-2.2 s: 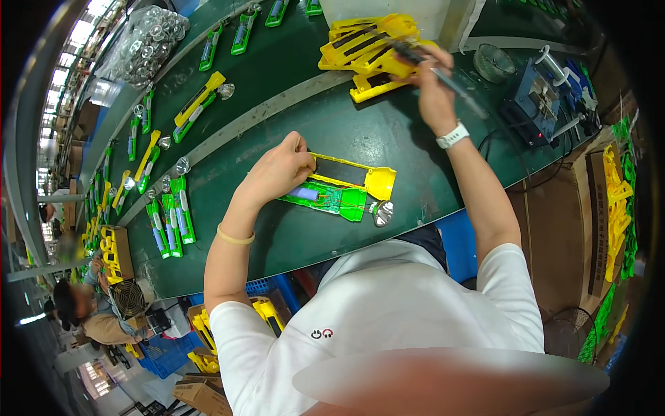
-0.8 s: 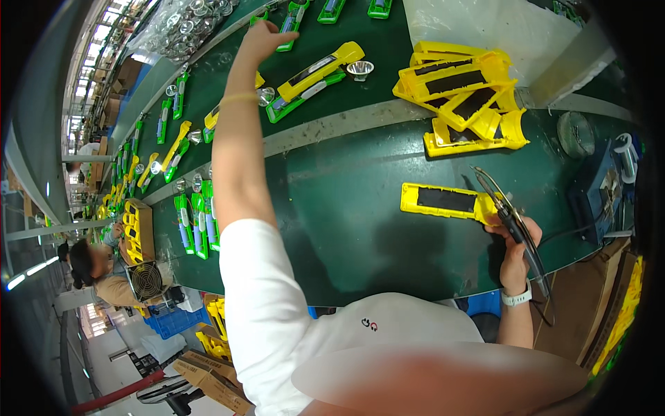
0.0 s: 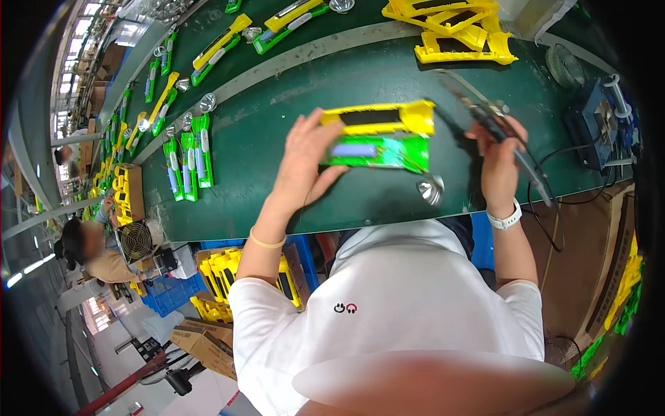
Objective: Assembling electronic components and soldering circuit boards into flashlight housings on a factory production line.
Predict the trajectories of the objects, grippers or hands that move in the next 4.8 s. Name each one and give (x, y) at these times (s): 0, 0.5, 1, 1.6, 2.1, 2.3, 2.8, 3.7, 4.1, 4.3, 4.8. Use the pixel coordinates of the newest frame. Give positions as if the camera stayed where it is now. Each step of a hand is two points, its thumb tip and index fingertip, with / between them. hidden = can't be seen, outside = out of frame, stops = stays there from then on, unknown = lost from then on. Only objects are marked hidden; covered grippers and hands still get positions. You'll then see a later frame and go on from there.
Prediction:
soldering iron: (497, 127) (470, 168) (452, 166) (463, 162) (465, 156) (466, 153) (464, 154) (484, 93) (447, 81) (455, 110) (480, 158)
yellow flashlight shell: (376, 118) (376, 118) (376, 118) (376, 118) (376, 118) (376, 118) (376, 118) (376, 118) (364, 109) (368, 121) (378, 131)
green flashlight body with circuit board: (374, 153) (366, 150) (366, 145) (369, 144) (361, 144) (363, 143) (365, 141) (368, 138) (365, 141) (365, 156) (364, 166)
left hand: (346, 169)/(343, 134) (366, 154)/(364, 147) (363, 152)/(360, 145) (364, 144)/(362, 141) (354, 166)/(347, 158) (358, 154)/(366, 146) (357, 158)/(373, 149) (399, 111)/(391, 99) (392, 140)/(390, 136) (384, 143)/(386, 135) (381, 147)/(381, 143)
right hand: (513, 140)/(498, 120) (457, 164)/(470, 154) (438, 163)/(452, 155) (453, 160)/(465, 149) (455, 155)/(469, 143) (455, 153)/(469, 142) (446, 153)/(459, 144) (486, 88)/(484, 79) (434, 76)/(433, 70) (447, 104)/(446, 95) (471, 153)/(482, 146)

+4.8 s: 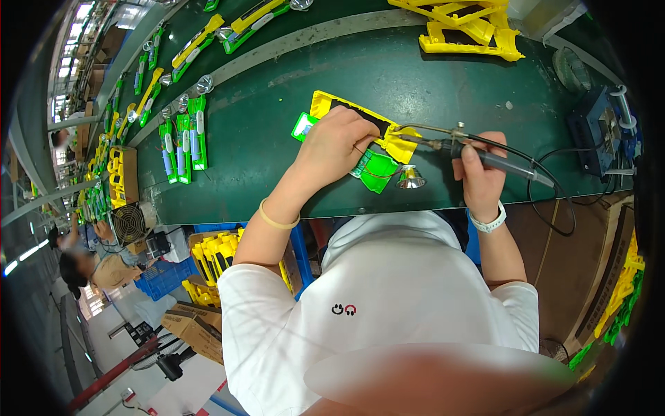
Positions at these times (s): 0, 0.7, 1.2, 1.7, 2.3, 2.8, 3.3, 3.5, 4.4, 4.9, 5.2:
soldering iron: (473, 155) (470, 174) (466, 141) (470, 148) (486, 152) (453, 151) (428, 144) (424, 142) (506, 27) (544, 118) (526, 120)
yellow flashlight shell: (368, 122) (368, 122) (382, 131) stops
yellow flashlight shell: hidden hidden hidden hidden hidden hidden hidden hidden (453, 18) (487, 88) (450, 88)
left hand: (371, 137)/(372, 133) (374, 138)/(375, 135) (384, 143)/(386, 141) (388, 152)/(386, 140) (362, 143)/(361, 124) (347, 125)/(348, 121) (339, 120)/(345, 117) (339, 120)/(343, 117) (336, 121)/(339, 118) (336, 118)/(339, 114) (346, 103)/(350, 91)
right hand: (464, 149)/(476, 143) (449, 167)/(468, 154) (447, 135)/(456, 125) (448, 141)/(457, 133) (487, 149)/(493, 139) (441, 147)/(457, 137) (407, 141)/(424, 131) (403, 139)/(418, 130) (500, 29)/(501, 12) (543, 139)/(550, 101) (533, 139)/(536, 106)

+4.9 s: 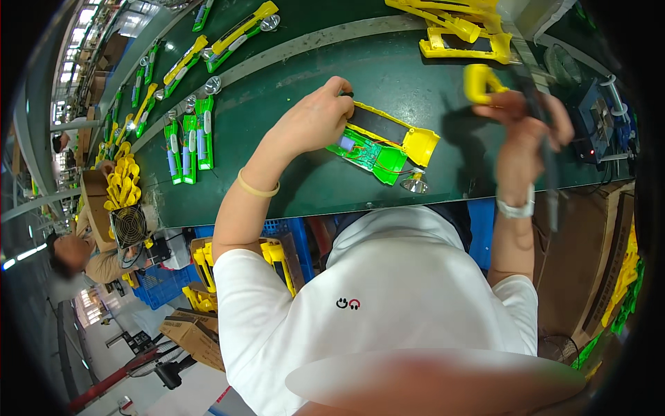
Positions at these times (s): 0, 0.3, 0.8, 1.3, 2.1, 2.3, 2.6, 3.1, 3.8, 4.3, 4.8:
soldering iron: (535, 104) (519, 109) (534, 109) (510, 107) (503, 118) (503, 120) (488, 130) (519, 159) (496, 167) (488, 170) (499, 170)
yellow flashlight shell: (389, 129) (383, 129) (382, 127) (342, 70) outside stops
green flashlight body with circuit board: (364, 152) (364, 152) (364, 152) (335, 103) (304, 11) stops
yellow flashlight shell: (482, 83) (449, 86) (444, 76) (435, 77) (431, 78) (433, 84) (400, 116) (400, 106) stops
green flashlight body with circuit board: hidden hidden hidden hidden outside (337, 38) (404, 154) (400, 145) (405, 141) stops
left hand: (341, 116)/(345, 113) (352, 102)/(356, 91) (356, 107)/(363, 88) (319, 110)/(311, 81) outside (315, 64)/(315, 30) (375, 166)/(385, 131) (369, 156)/(371, 115) (404, 150)/(407, 145) (402, 149)/(400, 145) (402, 148)/(401, 143)
right hand: (535, 121)/(540, 89) (527, 125)/(528, 97) (545, 126)/(540, 102) (526, 125)/(516, 98) (506, 129)/(491, 107) (507, 126)/(494, 106) (488, 128)/(470, 108) (530, 159)/(523, 148) (489, 161)/(496, 155) (471, 166)/(482, 157) (490, 166)/(496, 156)

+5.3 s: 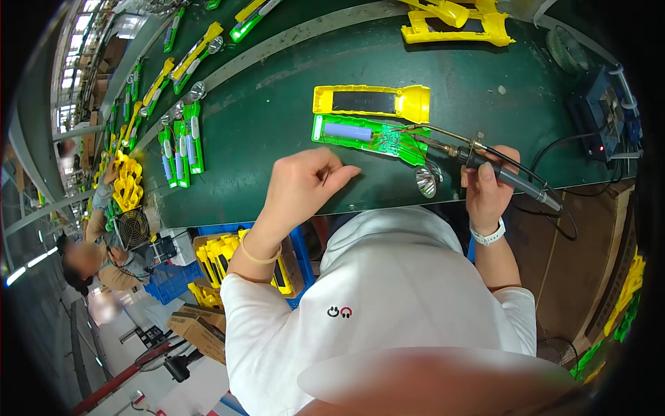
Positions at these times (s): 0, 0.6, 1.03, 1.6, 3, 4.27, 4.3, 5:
soldering iron: (488, 168) (484, 170) (480, 175) (519, 173) (522, 156) (501, 150) (501, 149) (473, 110)
green flashlight body with circuit board: (370, 137) (380, 138) (379, 137) (382, 137) (363, 137) (351, 134) stops
left hand: (345, 170)/(335, 169) (368, 154)/(382, 144) (365, 157)/(382, 143) (372, 151)/(384, 139) (396, 125)/(397, 120) (387, 122)/(387, 120) (387, 121)/(387, 120) (389, 119)/(387, 115)
right hand: (483, 165)/(491, 152) (475, 164)/(485, 156) (460, 167)/(474, 159) (525, 170)/(524, 159) (528, 161)/(525, 142) (477, 141)/(493, 130) (483, 142)/(498, 130) (458, 105)/(464, 91)

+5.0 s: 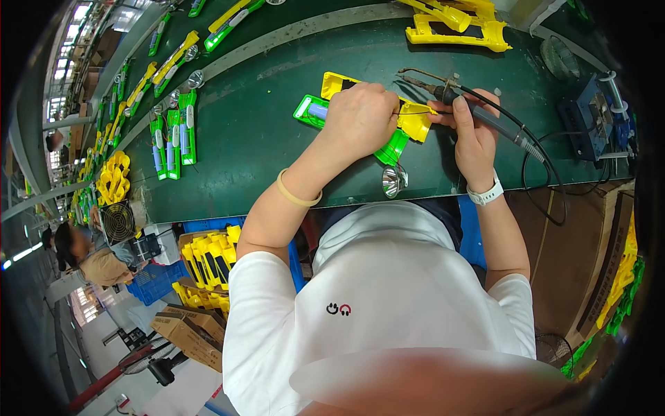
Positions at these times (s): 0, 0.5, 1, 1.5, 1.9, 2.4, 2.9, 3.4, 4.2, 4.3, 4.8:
soldering iron: (473, 109) (480, 112) (495, 143) (484, 133) (482, 127) (494, 137) (482, 131) (480, 128) (480, 104) (475, 105) (473, 105)
green flashlight body with circuit board: (351, 128) (361, 138) (353, 133) (353, 132) (354, 131) (358, 130) stops
left hand: (391, 115)/(388, 111) (360, 127)/(352, 99) (389, 124)/(390, 118) (387, 125)/(386, 120) (387, 121)/(386, 117) (393, 118)/(393, 115) stops
right hand: (459, 104)/(464, 92) (469, 110)/(479, 99) (478, 135)/(488, 126) (459, 135)/(465, 125) (462, 130)/(466, 121) (468, 135)/(476, 126) (463, 130)/(472, 122) (466, 126)/(475, 117) (472, 95)/(473, 84) (467, 96)/(468, 85) (466, 99)/(467, 89)

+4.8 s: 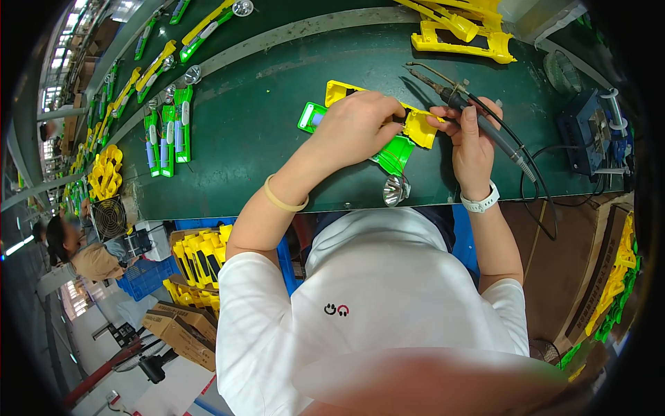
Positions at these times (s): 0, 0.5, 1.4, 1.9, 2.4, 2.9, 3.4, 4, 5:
soldering iron: (475, 116) (474, 119) (430, 121) (439, 120) (498, 39) (546, 95) (507, 146) (495, 155) (510, 160)
yellow flashlight shell: (384, 111) (388, 116) (374, 104) (374, 104) (387, 111) (388, 109) (373, 137) outside outside
green flashlight body with circuit board: (357, 137) (357, 137) (357, 137) (357, 137) (357, 137) (357, 137) (359, 160) (272, 0) (272, 0)
yellow flashlight shell: hidden hidden hidden hidden (439, 7) (453, 35) (433, 98) (414, 89) (370, 89)
green flashlight body with circuit board: hidden hidden hidden hidden hidden hidden hidden outside (371, 128)
left hand: (393, 128)/(394, 116) (395, 107)/(401, 99) (341, 104)/(342, 101) (340, 101)/(338, 101) (337, 101)/(340, 99) (340, 98)/(341, 91) (328, 160)/(333, 136) outside (352, 138)/(354, 113)
right hand: (469, 110)/(470, 99) (467, 110)/(467, 101) (410, 117)/(425, 109) (421, 118)/(435, 109) (493, 30)/(492, 21) (548, 99)/(534, 75) (516, 152)/(512, 134) (497, 163)/(494, 148) (522, 167)/(518, 151)

